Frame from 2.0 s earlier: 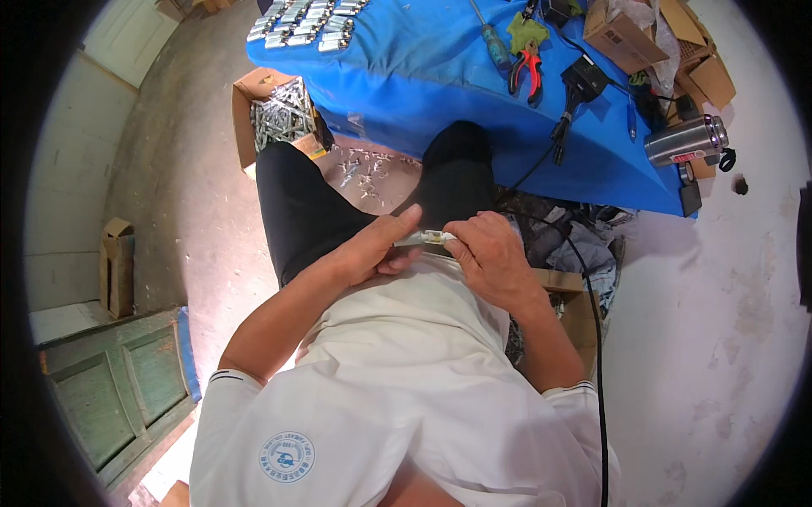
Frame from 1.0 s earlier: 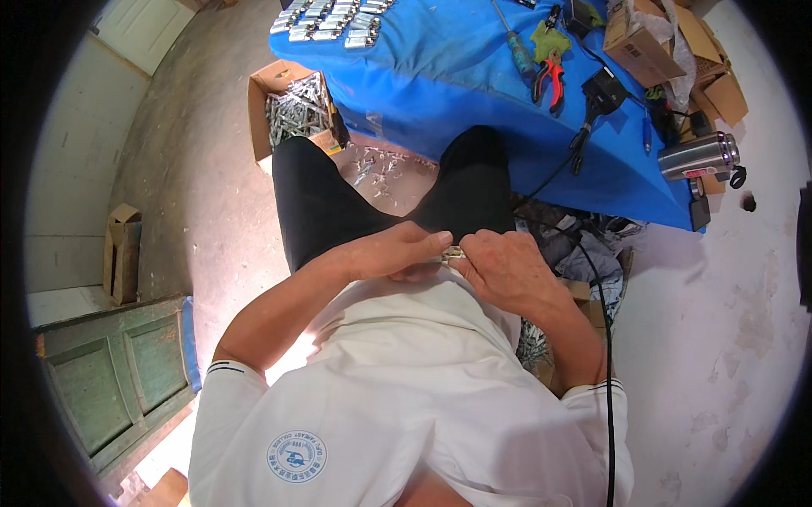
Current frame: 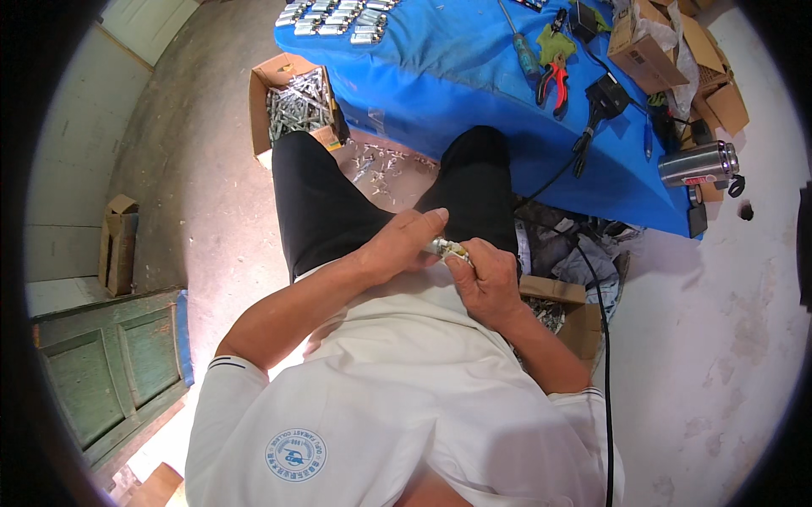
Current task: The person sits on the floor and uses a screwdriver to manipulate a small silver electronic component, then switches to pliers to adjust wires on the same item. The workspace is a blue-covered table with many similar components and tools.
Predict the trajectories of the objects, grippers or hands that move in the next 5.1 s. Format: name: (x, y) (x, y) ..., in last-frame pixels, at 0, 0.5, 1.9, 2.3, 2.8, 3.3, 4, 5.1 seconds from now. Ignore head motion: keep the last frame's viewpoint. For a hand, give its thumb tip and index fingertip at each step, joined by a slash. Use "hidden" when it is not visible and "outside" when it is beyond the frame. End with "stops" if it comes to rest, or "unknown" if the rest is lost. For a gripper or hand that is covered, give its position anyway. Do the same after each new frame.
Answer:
small silver electronic component: (436, 246) (449, 244) (438, 249) (442, 248) (445, 248) (440, 236) (431, 228) (408, 210)
small white plastic end piece: (458, 252) (468, 249) (555, 309) hidden hidden hidden hidden hidden
left hand: (444, 206)/(437, 250) (454, 207)/(449, 248) (446, 213)/(435, 258) (446, 219)/(442, 253) (447, 218)/(443, 247) (434, 201)/(438, 238) (429, 197)/(424, 240) (407, 195)/(405, 231)
right hand: (447, 260)/(458, 259) (457, 257)/(463, 260) (551, 308)/(558, 298) (520, 280)/(517, 280) (462, 248)/(459, 238) (458, 244)/(461, 235) (454, 220)/(454, 216) (574, 111)/(560, 101)

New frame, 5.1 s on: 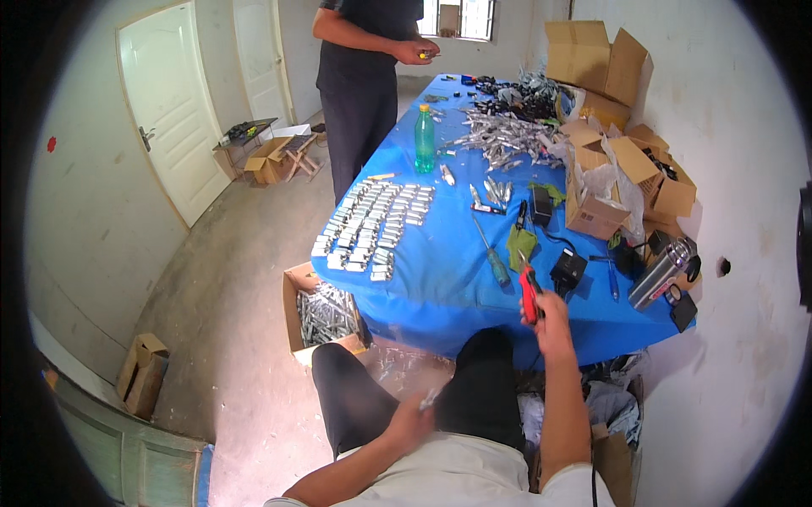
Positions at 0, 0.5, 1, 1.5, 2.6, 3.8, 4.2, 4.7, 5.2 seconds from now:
red and black pliers: (528, 286) (480, 400) (478, 411) (470, 419) (478, 422) (478, 417) (475, 421) stops
right hand: (539, 300)/(530, 294) (480, 419)/(460, 406) (470, 436)/(464, 414) (473, 434)/(472, 410) (483, 449)/(480, 415) (480, 442)/(476, 415) (486, 445)/(487, 414) stops

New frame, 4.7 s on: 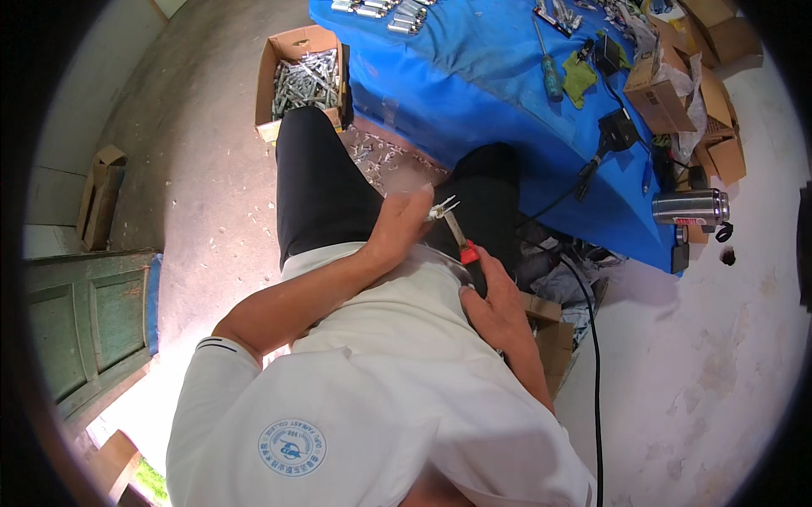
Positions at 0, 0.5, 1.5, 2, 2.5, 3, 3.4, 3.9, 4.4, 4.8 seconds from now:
small silver electronic component: (435, 213) (437, 212) (437, 216) (437, 218) (439, 220) (426, 219) (424, 208) (429, 206) (416, 206) (420, 207)
red and black pliers: (468, 253) (466, 256) (477, 256) (475, 258) (472, 263) (467, 260) (451, 273) (460, 239) (473, 252) (460, 247)
left hand: (429, 186)/(427, 225) (428, 184)/(426, 228) (427, 190)/(422, 231) (431, 192)/(425, 233) (431, 195)/(425, 234) (426, 195)/(415, 230) (429, 184)/(419, 224) (433, 182)/(417, 223) (419, 182)/(407, 218) (420, 182)/(410, 217)
right hand: (469, 291)/(481, 249) (467, 291)/(481, 250) (478, 292)/(488, 252) (482, 295)/(487, 259) (476, 298)/(482, 271) (474, 294)/(471, 267) (461, 300)/(449, 265) (465, 275)/(449, 258) (476, 295)/(479, 245) (462, 289)/(481, 233)

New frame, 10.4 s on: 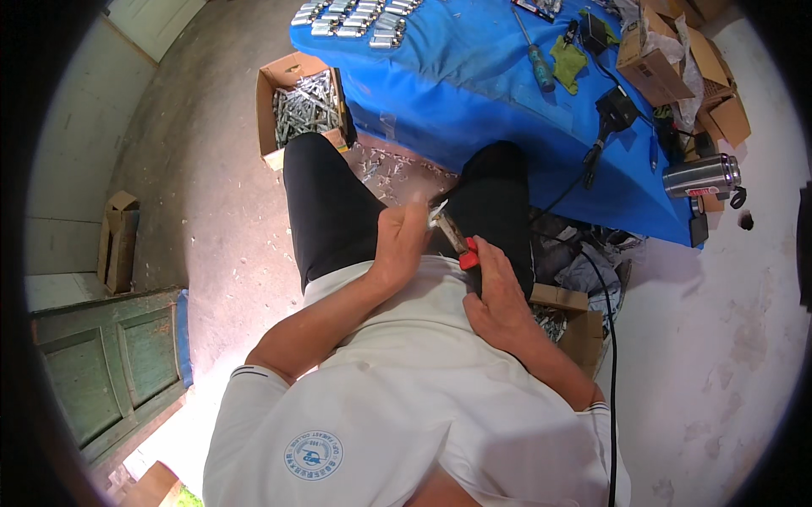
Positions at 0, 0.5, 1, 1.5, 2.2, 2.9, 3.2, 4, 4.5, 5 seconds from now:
left hand: (417, 195)/(426, 231) (420, 196)/(425, 239) (421, 199)/(428, 241) (421, 203)/(426, 241) (423, 211)/(415, 248) (421, 207)/(417, 243) (420, 208)/(415, 246) (418, 195)/(422, 234) (425, 193)/(427, 232) (426, 195)/(425, 234)
right hand: (477, 293)/(481, 238) (477, 298)/(481, 247) (466, 302)/(472, 247) (468, 299)/(475, 246) (469, 294)/(471, 247) (477, 297)/(481, 244) (474, 299)/(481, 245) (506, 297)/(473, 278) (513, 287)/(470, 272) (510, 296)/(468, 278)

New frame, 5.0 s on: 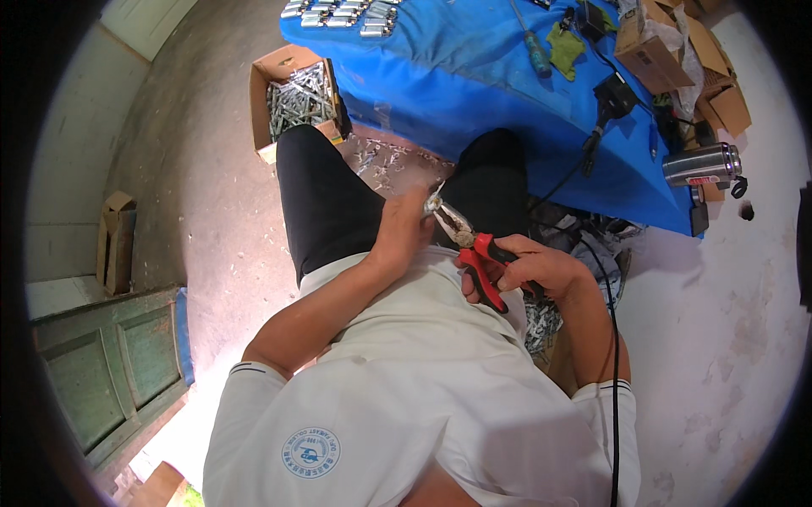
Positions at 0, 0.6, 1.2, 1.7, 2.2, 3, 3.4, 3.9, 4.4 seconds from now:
red and black pliers: (477, 251) (476, 254) (479, 255) (477, 256) (501, 227) (480, 240) (481, 237) (483, 231) (470, 239)
right hand: (509, 286)/(465, 268) (492, 290)/(465, 272) (506, 287)/(468, 280) (489, 287)/(472, 269) (508, 261)/(479, 241) (484, 274)/(493, 222) (477, 268)/(489, 215) (480, 271)/(486, 219) (476, 274)/(486, 221)

